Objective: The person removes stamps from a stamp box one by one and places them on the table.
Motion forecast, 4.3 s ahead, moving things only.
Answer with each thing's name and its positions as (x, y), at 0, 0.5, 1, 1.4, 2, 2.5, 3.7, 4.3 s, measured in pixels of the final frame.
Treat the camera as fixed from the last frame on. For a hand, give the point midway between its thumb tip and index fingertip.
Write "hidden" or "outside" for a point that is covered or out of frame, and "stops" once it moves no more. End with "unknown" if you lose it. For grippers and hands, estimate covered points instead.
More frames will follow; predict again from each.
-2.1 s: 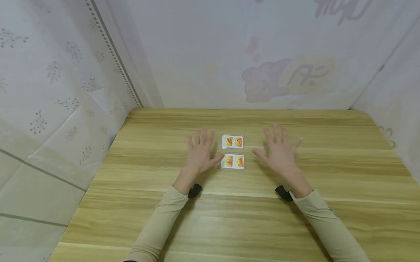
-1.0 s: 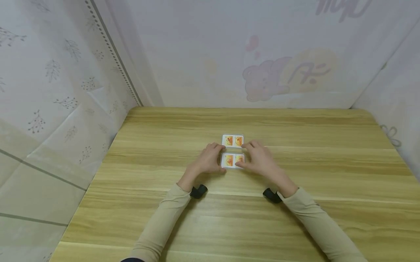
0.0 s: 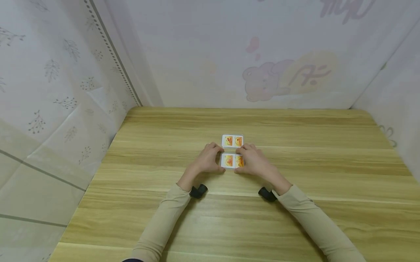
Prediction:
clear plastic box lid: (233, 160) (233, 161) (233, 160) (234, 159) (240, 158) (246, 157) (260, 158) (266, 158)
right hand: (231, 163) (230, 163) (230, 162) (231, 162) (238, 160) (244, 159) (259, 159) (266, 160)

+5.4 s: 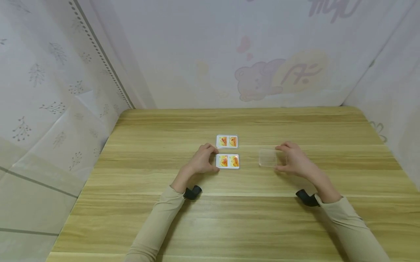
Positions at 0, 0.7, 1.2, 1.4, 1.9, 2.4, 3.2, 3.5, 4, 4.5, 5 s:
clear plastic box lid: (272, 158) (280, 158) (285, 160) (287, 161) (290, 163) stops
right hand: (272, 159) (281, 160) (285, 162) (287, 162) (290, 164) (289, 165) (290, 165) (288, 163) (279, 159) (271, 156) (261, 154)

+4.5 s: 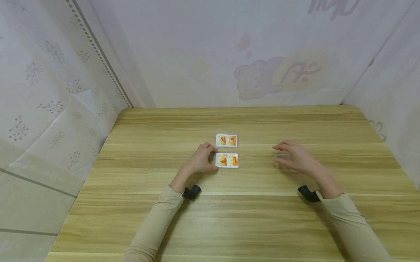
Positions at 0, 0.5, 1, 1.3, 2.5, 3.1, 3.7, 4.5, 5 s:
right hand: (270, 155) (261, 154) (253, 153) (248, 153) (230, 156) stops

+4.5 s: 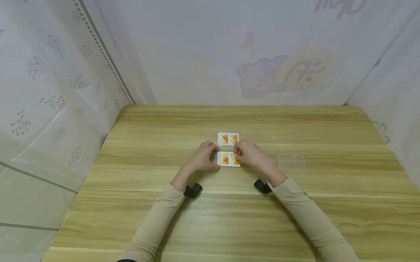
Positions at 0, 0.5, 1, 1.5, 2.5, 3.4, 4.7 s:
yellow and orange stamp: (236, 159) (236, 159) (237, 158) (239, 158) (251, 157) (263, 159) (268, 160)
right hand: (231, 158) (231, 156) (233, 153) (236, 153) (248, 152) (260, 153) (265, 155)

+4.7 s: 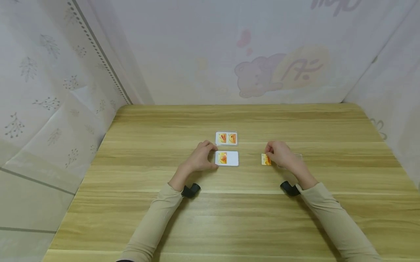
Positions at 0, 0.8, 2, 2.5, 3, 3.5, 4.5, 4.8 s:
right hand: (263, 154) (260, 152) (239, 148) (232, 149) (225, 152) (219, 153) stops

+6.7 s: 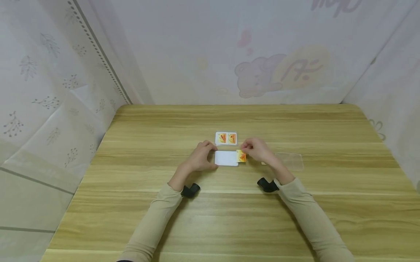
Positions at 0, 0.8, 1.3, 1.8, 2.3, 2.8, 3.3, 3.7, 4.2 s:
yellow and orange stamp: (241, 156) (248, 156) (252, 157) (252, 159) (252, 158) (253, 158) (253, 158) (253, 158) hidden
right hand: (237, 151) (245, 152) (249, 153) (250, 154) (250, 154) (251, 151) (262, 150) (274, 151) (285, 153)

